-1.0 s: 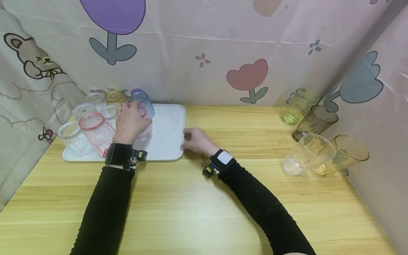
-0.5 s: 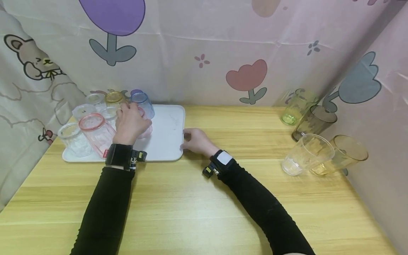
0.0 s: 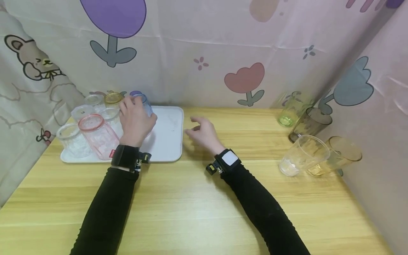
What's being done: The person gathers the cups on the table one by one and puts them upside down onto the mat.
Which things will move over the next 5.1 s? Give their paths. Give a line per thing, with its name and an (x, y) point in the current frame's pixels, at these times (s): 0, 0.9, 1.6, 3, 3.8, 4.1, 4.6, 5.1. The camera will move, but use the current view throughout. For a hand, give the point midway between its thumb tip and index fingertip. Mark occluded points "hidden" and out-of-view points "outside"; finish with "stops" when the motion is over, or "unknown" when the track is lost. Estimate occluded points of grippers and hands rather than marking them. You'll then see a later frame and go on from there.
small pink cup: (140, 124) (131, 125) stops
tall clear cup: (303, 156) (303, 156) (303, 156) (303, 154) (259, 123) (228, 111) (210, 109) (201, 115)
left hand: (147, 106) (176, 124) (183, 137) (183, 138) (183, 139) (183, 138) (194, 117) (199, 114)
right hand: (190, 123) (239, 115) (301, 139) (310, 154) (273, 115) (239, 111) (219, 105) (217, 107)

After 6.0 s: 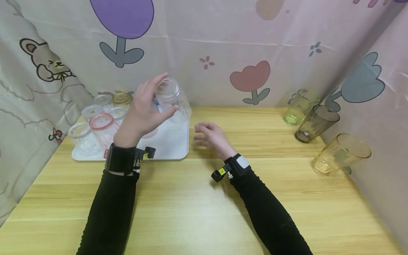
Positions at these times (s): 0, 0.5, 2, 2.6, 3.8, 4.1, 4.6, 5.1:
tall clear cup: (173, 101) (149, 110) (140, 136) (140, 136) (137, 135) stops
left hand: (174, 90) (152, 98) (138, 123) (138, 121) (182, 107) (191, 120) (194, 136) (192, 141)
right hand: (199, 125) (188, 141) (187, 144) (187, 144) (217, 111) (245, 100) (290, 95) (329, 103)

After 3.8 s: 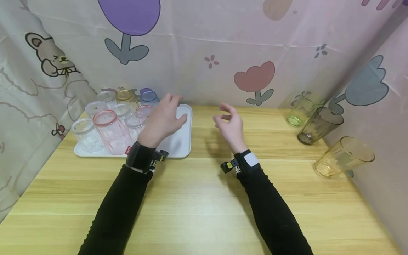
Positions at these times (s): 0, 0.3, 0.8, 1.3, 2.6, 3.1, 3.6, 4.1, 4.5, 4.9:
smoky grey cup: (319, 126) (319, 126) (319, 126) (319, 126) (324, 123) (321, 122) (308, 108) (282, 99) (261, 99) (243, 103)
left hand: (186, 106) (194, 119) (197, 135) (195, 140) (194, 141) (194, 140) (194, 140) (194, 139) (198, 127) (208, 117)
right hand: (221, 110) (250, 100) (295, 96) (334, 105) (329, 125) (327, 124) (314, 106) (290, 94) (268, 94) (250, 98)

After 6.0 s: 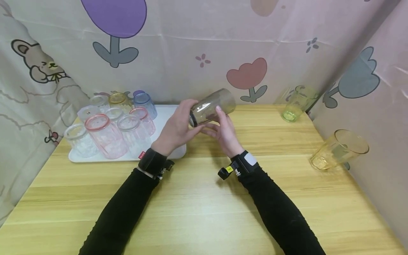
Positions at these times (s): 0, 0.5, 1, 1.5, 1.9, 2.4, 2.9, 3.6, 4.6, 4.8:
smoky grey cup: (212, 107) (187, 89) (179, 82) (176, 94) (174, 99) stops
left hand: (202, 113) (183, 86) (178, 75) (175, 83) (172, 88) (169, 88) (168, 88) (179, 85) (189, 127) (188, 128)
right hand: (215, 107) (195, 125) (186, 138) (185, 141) (185, 142) (185, 144) (184, 142) (203, 110) (277, 80) (293, 78)

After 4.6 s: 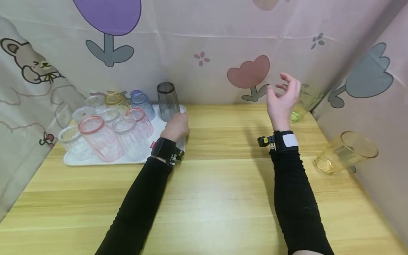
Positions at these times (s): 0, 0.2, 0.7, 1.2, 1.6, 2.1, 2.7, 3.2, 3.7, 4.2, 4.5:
green cup: (307, 102) (307, 102) (307, 102) (307, 102) (301, 101) (301, 99) (283, 88) (255, 83) (234, 92) (220, 98) (217, 100)
left hand: (187, 128) (187, 129) (187, 130) (187, 129) (187, 129) (187, 129) (187, 130) (188, 130) (198, 111) (212, 105) (212, 104)
right hand: (281, 79) (297, 77) (322, 89) (315, 99) (313, 101) (312, 99) (294, 85) (265, 80) (243, 85) (226, 93) (225, 94)

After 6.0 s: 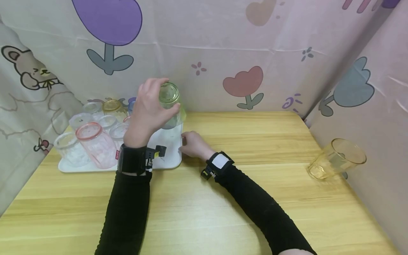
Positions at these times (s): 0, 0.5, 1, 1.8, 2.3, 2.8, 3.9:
green cup: (173, 103) (168, 117) (166, 124) (165, 125) (165, 125) (160, 135) (160, 135)
left hand: (174, 92) (170, 102) (169, 110) (166, 113) (166, 112) (181, 98) (189, 141)
right hand: (181, 145) (180, 146) (180, 148) (180, 147) (179, 149) (194, 126) (305, 115)

